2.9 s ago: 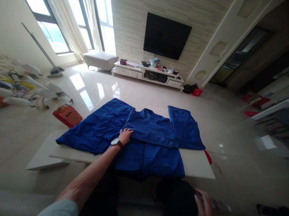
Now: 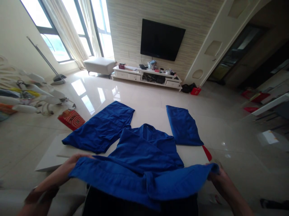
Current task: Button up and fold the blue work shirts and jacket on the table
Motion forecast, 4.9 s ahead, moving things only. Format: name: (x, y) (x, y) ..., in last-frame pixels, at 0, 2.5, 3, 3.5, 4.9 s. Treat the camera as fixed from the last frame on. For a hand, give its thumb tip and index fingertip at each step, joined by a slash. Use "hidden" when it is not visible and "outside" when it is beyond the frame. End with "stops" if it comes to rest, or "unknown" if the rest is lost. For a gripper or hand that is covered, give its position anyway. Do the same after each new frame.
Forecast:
blue long-sleeved work jacket: (147, 161) (186, 128) stops
blue work shirt with yellow reflective stripe: (102, 127) (102, 127) (102, 125) (126, 140) (100, 48)
left hand: (90, 163)/(91, 159) (132, 131)/(131, 130) (105, 145)/(105, 145) (149, 149)/(150, 145) outside
right hand: (206, 170)/(204, 166) (177, 137)/(179, 139) (177, 149)/(178, 149) (145, 149)/(147, 144) (170, 38)/(170, 41)

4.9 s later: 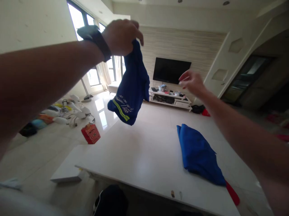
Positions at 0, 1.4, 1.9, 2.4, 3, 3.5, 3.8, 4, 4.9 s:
blue work shirt with yellow reflective stripe: (132, 87) (159, 117) (167, 71) (143, 147) (144, 152) (146, 152) (146, 147) (147, 146) (150, 145)
left hand: (131, 42)/(128, 54) (128, 65)/(126, 72) (118, 61)/(112, 62) (115, 166)/(120, 163) (127, 177)/(126, 164) (128, 174)/(128, 160) (130, 169)/(130, 157) (140, 162)/(140, 158) (154, 156)/(155, 165)

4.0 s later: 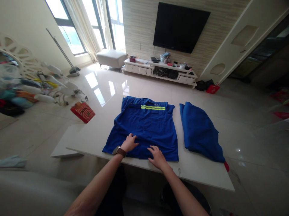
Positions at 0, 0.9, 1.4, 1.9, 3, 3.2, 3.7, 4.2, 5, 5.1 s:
left hand: (137, 144)/(137, 139) (152, 139)/(153, 148) (154, 139)/(153, 141) (151, 138)/(150, 138) (151, 137)/(150, 138) (151, 138)/(151, 139) (152, 138)/(150, 138) (153, 139)/(150, 137) (152, 140)/(150, 137) (151, 141)/(150, 139)
right hand: (150, 159)/(148, 149) (152, 140)/(150, 142) (153, 139)/(151, 140) (152, 137)/(152, 141) (151, 136)/(152, 137) (152, 136)/(153, 138) (151, 137)/(153, 139) (152, 137)/(153, 138) (154, 136)/(156, 138) (154, 136)/(156, 138)

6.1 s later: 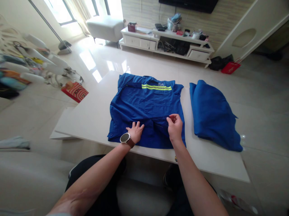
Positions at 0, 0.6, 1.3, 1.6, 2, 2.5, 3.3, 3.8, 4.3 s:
left hand: (137, 133)/(144, 127) (133, 128)/(138, 120) (136, 140)/(135, 137) (140, 137)/(142, 136) (139, 146)/(137, 147) (144, 128)/(144, 130) (146, 138)/(143, 139) stops
right hand: (167, 117)/(170, 116) (171, 116)/(174, 116) (166, 117)/(168, 117) (162, 118)/(164, 118) (153, 129)/(153, 129) (149, 136)/(152, 136) (150, 133)/(148, 134) (149, 131)/(148, 132) (150, 130)/(150, 132)

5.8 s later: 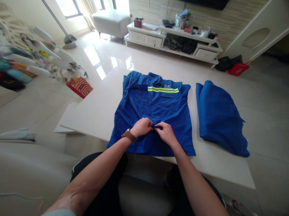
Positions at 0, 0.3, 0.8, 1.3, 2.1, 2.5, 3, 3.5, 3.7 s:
blue work shirt with yellow reflective stripe: (153, 114) (153, 114) (153, 115) (153, 114) (153, 114) (152, 114) (153, 115) (155, 118) (155, 121)
left hand: (151, 129)/(151, 130) (153, 129)/(152, 131) (152, 129)/(153, 131) (152, 130)/(152, 132) (153, 150)/(150, 147) (149, 144)/(151, 147) (149, 156)/(151, 154) (145, 166)/(148, 163) (144, 170)/(147, 167)
right hand: (156, 128)/(153, 127) (156, 129)/(154, 128) (157, 127)/(155, 127) (155, 129)/(153, 127) (156, 126)/(157, 129) (154, 127)/(153, 128) (156, 127)/(155, 127) (157, 144)/(153, 143) (156, 148)/(152, 146)

